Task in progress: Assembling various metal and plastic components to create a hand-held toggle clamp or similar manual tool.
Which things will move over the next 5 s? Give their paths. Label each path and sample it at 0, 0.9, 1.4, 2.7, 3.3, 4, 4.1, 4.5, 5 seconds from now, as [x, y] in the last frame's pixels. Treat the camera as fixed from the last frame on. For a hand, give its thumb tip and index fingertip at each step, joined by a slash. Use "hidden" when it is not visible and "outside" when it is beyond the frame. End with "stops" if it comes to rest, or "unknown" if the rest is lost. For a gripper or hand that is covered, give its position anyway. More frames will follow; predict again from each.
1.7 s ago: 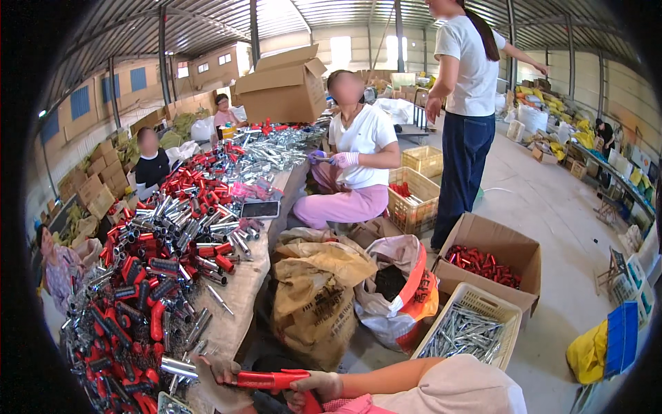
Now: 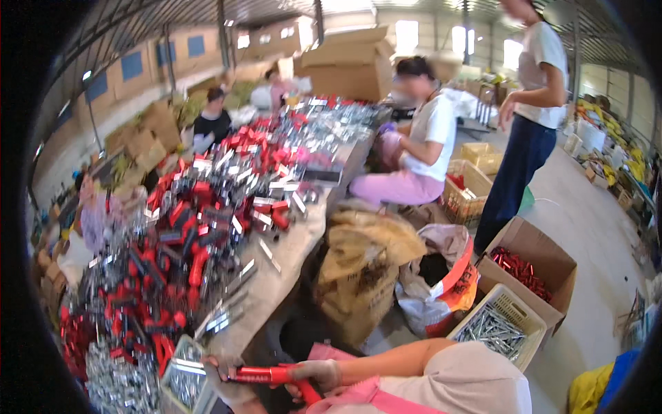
red and silver tool barrel: [225, 373] [228, 383] [235, 377] outside [228, 390] [273, 371] [273, 375] [238, 382] [231, 410]
red and black pistol-grip handle: [296, 381] [262, 408] [260, 403] hidden hidden [243, 409] [243, 408] hidden hidden
silver metal nozzle fitting: hidden hidden hidden hidden [197, 370] [266, 354] [278, 355] [225, 361] [216, 393]
left hand: [198, 359]/[210, 364] [216, 383]/[222, 369] [227, 380]/[238, 369] outside/[212, 411] [230, 398]/[236, 388] [275, 381]/[272, 370] [274, 386]/[272, 373] [233, 387]/[244, 370] outside/[238, 402]
right hand: [286, 376]/[272, 375] [247, 272]/[245, 267] [315, 201]/[317, 196] [160, 370]/[162, 369] [197, 366]/[192, 361] [259, 344]/[248, 342] [262, 324]/[254, 326] [246, 321]/[242, 318] [172, 362]/[166, 360]

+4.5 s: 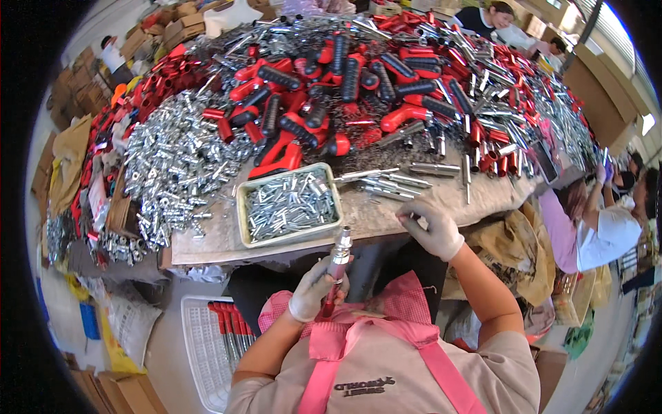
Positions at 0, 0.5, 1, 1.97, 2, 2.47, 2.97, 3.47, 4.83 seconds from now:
red and silver tool barrel: [335, 271] [294, 288] [264, 293] [268, 297] [267, 295] [317, 283] [348, 290] [353, 295] [315, 296]
red and black pistol-grip handle: hidden hidden hidden hidden hidden hidden [271, 313] [269, 315] [378, 309]
silver metal nozzle fitting: [343, 240] [298, 260] [267, 269] [274, 269] [273, 268] [323, 265] [355, 272] [385, 277] [281, 284]
left hand: [330, 277]/[350, 262] [288, 296]/[310, 285] [260, 302]/[281, 290] [266, 303]/[280, 296] [266, 303]/[280, 297] [313, 292]/[325, 285] [342, 303]/[350, 293] [352, 306]/[355, 289] [266, 262]/[268, 259]
right hand: [404, 223]/[402, 215] [272, 187]/[266, 179] [226, 191]/[221, 185] [202, 193]/[206, 178] [202, 193]/[205, 179] [337, 266]/[313, 267] [374, 277]/[357, 256] [387, 280]/[366, 243] [368, 327]/[364, 302]

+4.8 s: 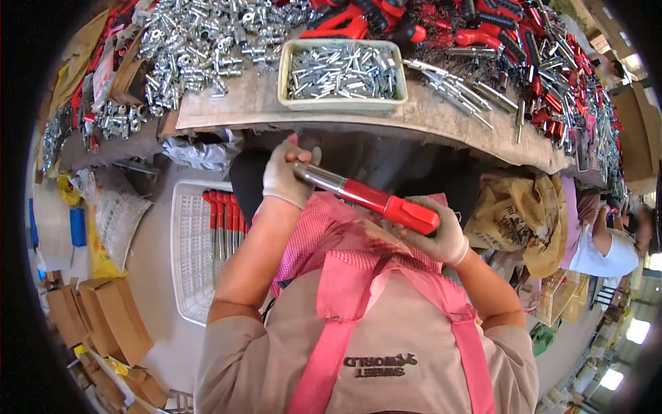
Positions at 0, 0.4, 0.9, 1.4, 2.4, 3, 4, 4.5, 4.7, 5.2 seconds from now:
red and silver tool barrel: [341, 186] [362, 216] [365, 219] hidden hidden hidden hidden [357, 186] [363, 185] [386, 204]
red and black pistol-grip handle: [414, 216] [393, 230] [376, 226] hidden hidden hidden hidden [378, 194] [410, 175] [458, 156]
silver metal nozzle fitting: [300, 169] [329, 192] [346, 206] hidden hidden hidden hidden hidden hidden hidden
left hand: [288, 140]/[291, 137] [355, 200]/[357, 204] [362, 209]/[365, 217] [367, 187]/[367, 190] [362, 183]/[356, 191] [351, 183]/[349, 189] [354, 180]/[353, 187] [356, 190]/[358, 179] [371, 196]/[363, 177] [400, 231]/[390, 226]
right hand: [399, 235]/[399, 204] [392, 246]/[395, 221] [381, 235]/[383, 219] [367, 216]/[369, 207] [365, 213]/[367, 209] [353, 212]/[351, 206] [356, 214]/[356, 206] [381, 212]/[385, 199] [419, 202]/[420, 186] [491, 111]/[472, 122]

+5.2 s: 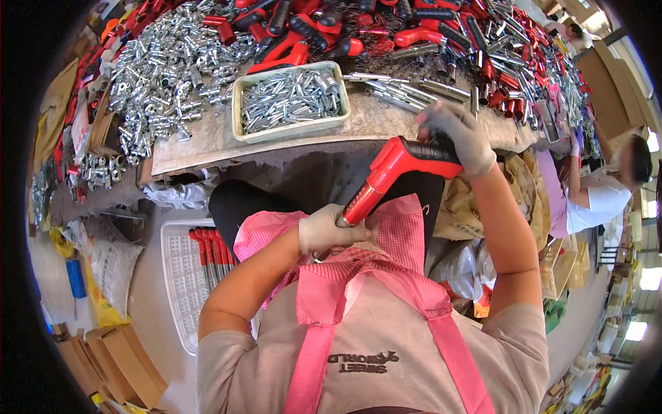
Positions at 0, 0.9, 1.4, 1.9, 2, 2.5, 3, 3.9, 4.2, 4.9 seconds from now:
red and silver tool barrel: [350, 215] [326, 197] [386, 193] [381, 188] [367, 184] [341, 200] [363, 177] [382, 150] [378, 148] [391, 176]
red and black pistol-grip handle: [412, 157] [392, 163] [433, 203] [430, 198] [437, 217] [407, 111] [406, 92] [441, 52] [486, 42] [459, 89]
silver metal nozzle fitting: hidden hidden hidden hidden [292, 162] [299, 252] [318, 231] hidden hidden hidden
left hand: [369, 239]/[360, 235] [338, 208]/[328, 190] [366, 197]/[374, 182] [370, 192]/[382, 174] [355, 183]/[371, 171] [356, 217]/[359, 198] [374, 191]/[375, 180] [400, 165]/[392, 148] [396, 162]/[389, 147] [400, 192]/[392, 166]
right hand: [436, 107]/[420, 122] [415, 212]/[406, 194] [430, 228]/[428, 213] [439, 180]/[415, 190] [431, 183]/[406, 204] [397, 159]/[375, 151] [422, 112]/[408, 108] [443, 80]/[428, 62] [480, 55]/[477, 50] [418, 154]/[412, 137]

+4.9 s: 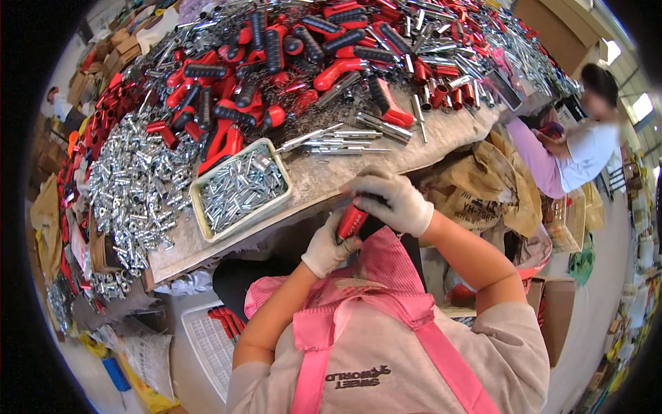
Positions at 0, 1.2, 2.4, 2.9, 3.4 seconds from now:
red and silver tool barrel: [346, 230] [284, 226] [319, 316] [262, 283] [326, 317]
red and black pistol-grip handle: [338, 71] [327, 178] [350, 286] [328, 259] [345, 261]
silver metal nozzle fitting: hidden [307, 273] hidden [205, 308] hidden
left hand: [362, 240]/[351, 213] [303, 225]/[289, 199] [340, 325]/[339, 310] [270, 282]/[263, 265] [344, 328]/[350, 316]
right hand: [359, 205]/[347, 191] [368, 170]/[375, 153] [356, 278]/[343, 277] [328, 278]/[319, 260] [364, 284]/[353, 281]

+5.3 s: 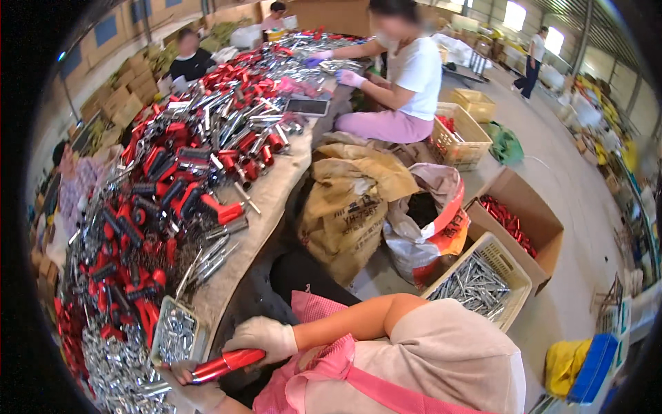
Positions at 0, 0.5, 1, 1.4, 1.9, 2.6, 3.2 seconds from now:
red and silver tool barrel: [197, 375] [195, 379] [230, 359] [242, 351] [232, 373] [316, 345] hidden
red and black pistol-grip handle: [246, 356] [251, 365] [262, 407] outside [275, 338] [316, 345] hidden
silver metal nozzle fitting: hidden hidden [213, 322] [201, 365] [195, 401] [303, 351] hidden
left hand: [156, 370]/[162, 364] [161, 370]/[161, 356] [235, 360]/[240, 347] [245, 347]/[234, 343] [196, 388]/[192, 381] [313, 336]/[321, 335] [277, 341]/[280, 338]
right hand: [249, 375]/[230, 355] [262, 383]/[239, 367] [221, 341]/[202, 328] [222, 314]/[214, 307] [288, 352]/[259, 338] [325, 350]/[308, 338] [295, 350]/[287, 345]

